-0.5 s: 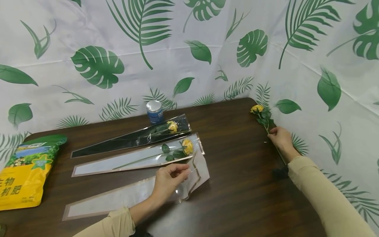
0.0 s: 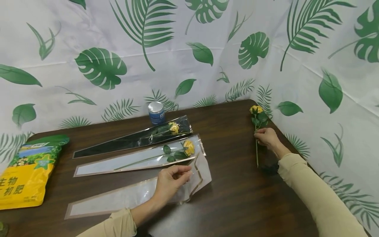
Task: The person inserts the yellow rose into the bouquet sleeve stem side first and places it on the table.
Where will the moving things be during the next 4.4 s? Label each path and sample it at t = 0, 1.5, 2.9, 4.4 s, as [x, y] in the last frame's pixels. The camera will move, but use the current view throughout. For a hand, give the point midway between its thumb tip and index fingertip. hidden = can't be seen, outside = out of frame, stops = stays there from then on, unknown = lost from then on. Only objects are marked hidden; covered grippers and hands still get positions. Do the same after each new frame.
yellow rose: [257, 125] [229, 128] [220, 146] [207, 158]
clear bouquet sleeve with pink border: [144, 192] [144, 188] [147, 181] [147, 181]
left hand: [193, 171] [194, 162] [197, 161] [198, 160]
right hand: [256, 133] [217, 141] [211, 151] [206, 157]

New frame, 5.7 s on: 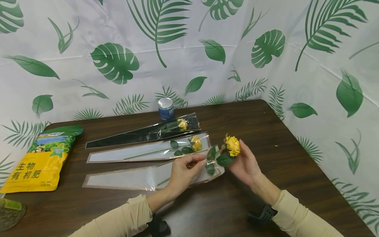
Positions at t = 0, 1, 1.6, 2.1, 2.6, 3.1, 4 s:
yellow rose: [213, 159] [202, 167] [200, 171] [197, 175] [190, 179] stops
clear bouquet sleeve with pink border: [154, 176] [151, 179] [150, 180] [149, 181] [146, 183] stops
left hand: [207, 160] [206, 158] [208, 160] [210, 162] [193, 168] [177, 183] [173, 179]
right hand: [235, 140] [223, 153] [218, 158] [215, 165] [217, 169] [220, 185] [221, 186]

